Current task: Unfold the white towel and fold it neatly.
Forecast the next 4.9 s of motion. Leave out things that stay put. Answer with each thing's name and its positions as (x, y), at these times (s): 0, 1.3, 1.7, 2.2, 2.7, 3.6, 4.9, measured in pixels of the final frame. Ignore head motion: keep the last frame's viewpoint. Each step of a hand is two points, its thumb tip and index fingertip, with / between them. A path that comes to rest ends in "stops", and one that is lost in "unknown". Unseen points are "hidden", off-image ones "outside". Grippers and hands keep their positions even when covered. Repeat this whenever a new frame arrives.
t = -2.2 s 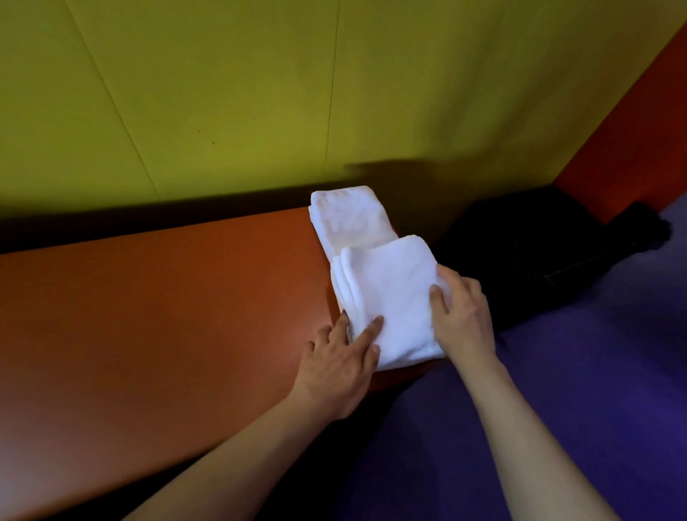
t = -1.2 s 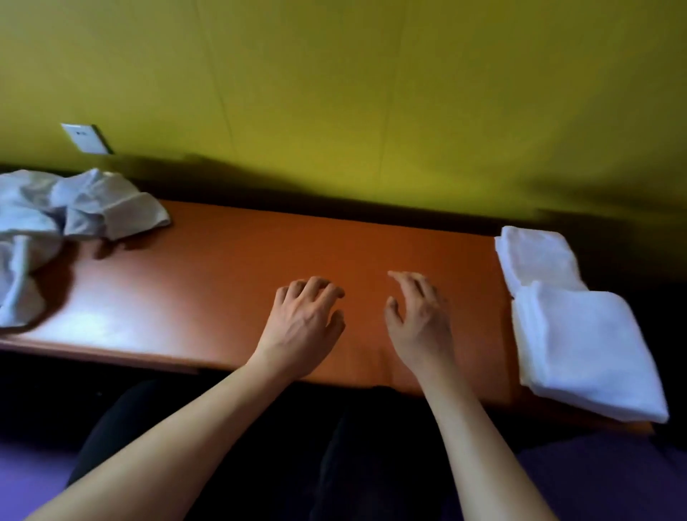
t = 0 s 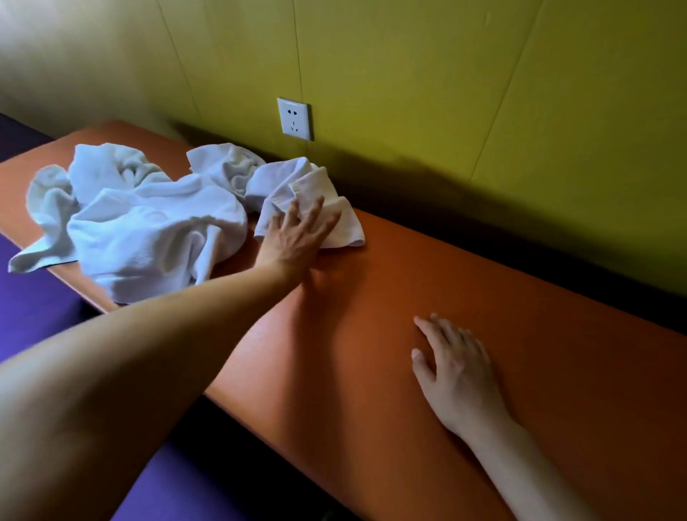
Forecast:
plain white towel: (304, 201) outside outside outside outside hidden outside
left hand: (306, 245)/(331, 207) (444, 434)/(476, 376) (453, 414)/(452, 397) (451, 424)/(435, 401) (402, 440)/(400, 410) outside unknown
right hand: (416, 348)/(421, 313) outside outside outside/(609, 512) outside unknown

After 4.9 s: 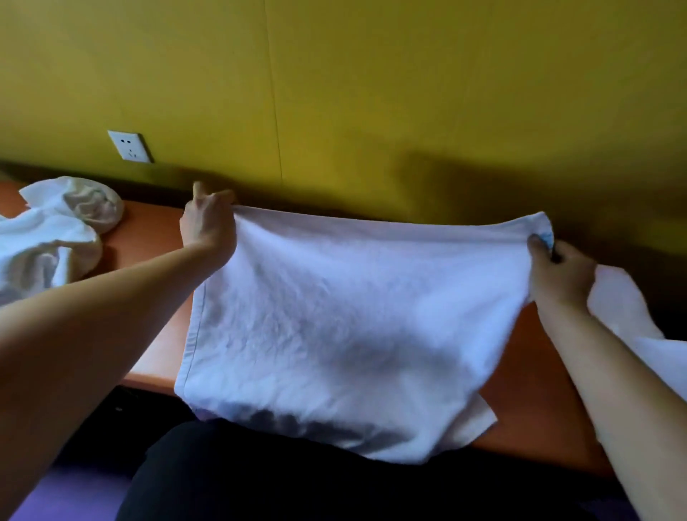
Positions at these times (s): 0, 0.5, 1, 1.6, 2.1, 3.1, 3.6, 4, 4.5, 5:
plain white towel: (349, 322) (341, 322) (329, 314) (338, 310) (369, 328) (347, 327) (328, 335) (337, 331) (346, 355) (347, 416)
right hand: (534, 239)/(536, 265) (483, 240)/(483, 250) (475, 304)/(475, 313) (476, 267)/(487, 270) (490, 273)/(496, 272) (378, 193)/(376, 197) (354, 247)/(350, 247) (386, 396)/(417, 405) (422, 438)/(434, 426) outside/(462, 481)

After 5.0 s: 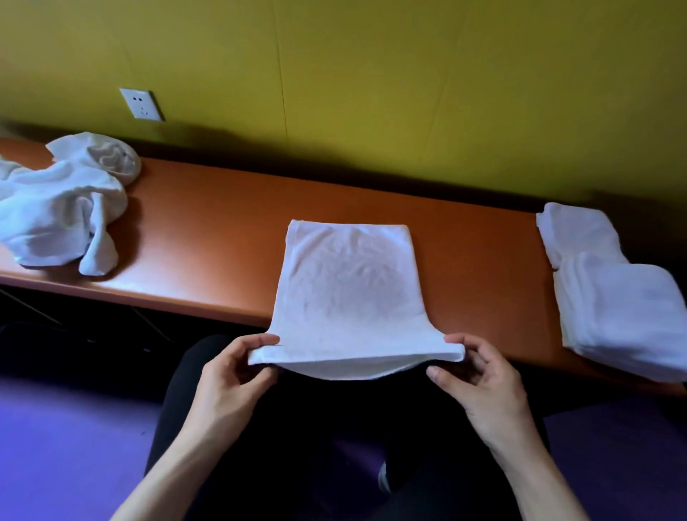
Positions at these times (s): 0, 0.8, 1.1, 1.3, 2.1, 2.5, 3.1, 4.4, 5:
plain white towel: (352, 301) (354, 265) (353, 271) (356, 265) (348, 267) (345, 273) (354, 285) (418, 294) (579, 205)
left hand: (274, 373)/(281, 344) (291, 210)/(287, 218) (296, 218)/(291, 216) (309, 241)/(310, 232) (328, 363)/(356, 316) (352, 321)/(361, 302) (310, 259)/(300, 277) (409, 288)/(395, 298) (592, 204)/(559, 197)
right hand: (432, 374)/(442, 344) (417, 211)/(416, 212) (406, 219)/(407, 221) (411, 229)/(412, 217) (393, 298)/(397, 299) (415, 321)/(398, 284) (396, 261)/(403, 267) (446, 266)/(457, 276) (610, 180)/(620, 183)

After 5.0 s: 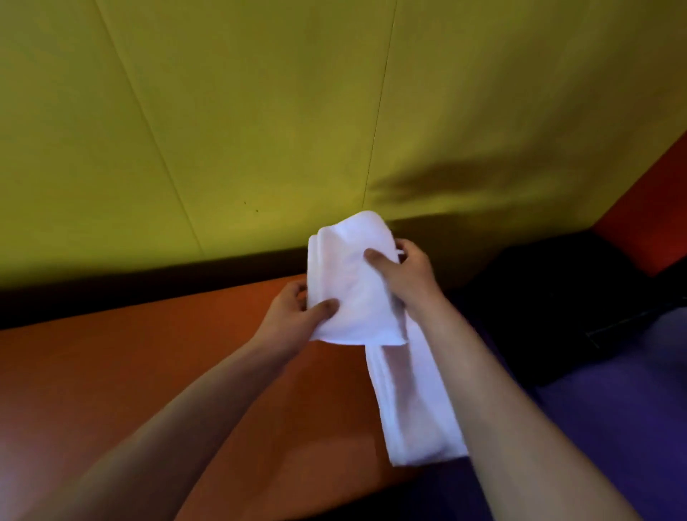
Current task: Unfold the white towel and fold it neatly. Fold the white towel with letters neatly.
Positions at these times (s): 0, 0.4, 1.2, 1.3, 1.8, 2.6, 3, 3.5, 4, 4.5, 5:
plain white towel: (352, 281) (390, 272) stops
left hand: (342, 305)/(321, 289) (386, 295)/(364, 277) (301, 331)/(297, 302) (271, 347)/(267, 318) outside outside outside outside outside outside outside
right hand: (365, 254)/(380, 248) (401, 249)/(405, 244) (341, 305)/(339, 282) (315, 318)/(313, 291) (96, 430)/(98, 389) outside outside outside outside outside outside

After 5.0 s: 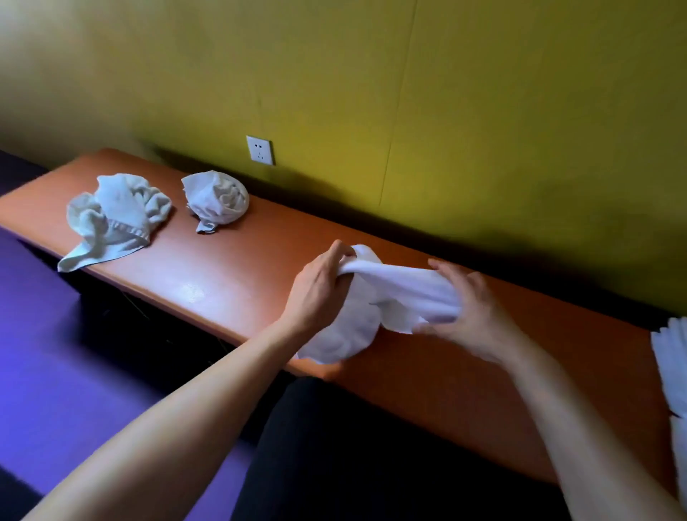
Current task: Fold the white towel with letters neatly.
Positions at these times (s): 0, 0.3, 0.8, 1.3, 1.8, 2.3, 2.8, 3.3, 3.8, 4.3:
white towel with embossed letters: (365, 299) (386, 279) (509, 241) (534, 288) (545, 361) (553, 371) (463, 359) (427, 334) (414, 347) (404, 337)
left hand: (347, 273)/(348, 260) (370, 241)/(363, 234) (407, 145)/(424, 116) (354, 262)/(348, 269) (306, 337)/(306, 334) (216, 177)/(215, 172) (234, 138)/(233, 131) (338, 202)/(332, 202) (374, 223)/(367, 202) (397, 310)/(391, 291)
right hand: (420, 328)/(429, 273) (516, 266)/(507, 249) outside outside outside outside outside (657, 292)/(653, 314) (616, 287)/(622, 294) (603, 365)/(610, 370)

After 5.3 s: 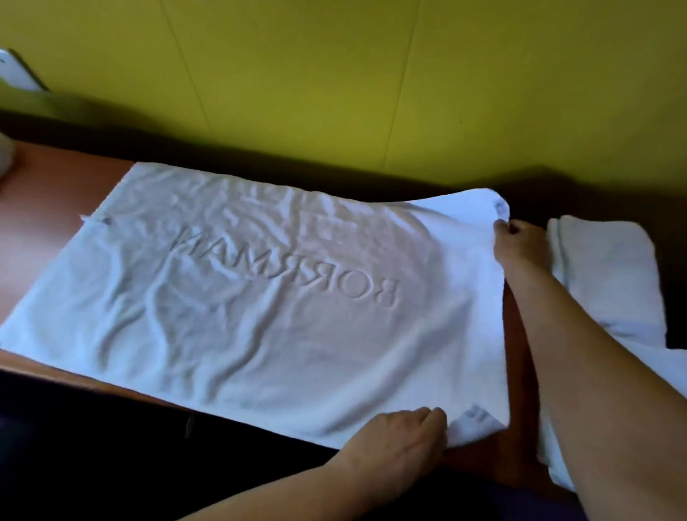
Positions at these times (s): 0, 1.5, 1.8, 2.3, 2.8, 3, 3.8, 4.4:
white towel with embossed letters: (274, 301) (172, 302) (192, 301) (196, 301) (185, 315) (174, 349) (129, 421) (222, 325)
left hand: (438, 443)/(427, 437) (14, 348)/(32, 340) (45, 332)/(22, 329) (55, 331)/(52, 327) (39, 381)/(31, 379) (7, 437)/(2, 392) outside (74, 265)/(86, 271)
right hand: (498, 223)/(493, 243) (187, 114)/(192, 125) (201, 212)/(203, 203) (238, 404)/(268, 420) (305, 412)/(303, 403) (322, 431)/(340, 400) (368, 506)/(366, 483) (347, 245)/(350, 251)

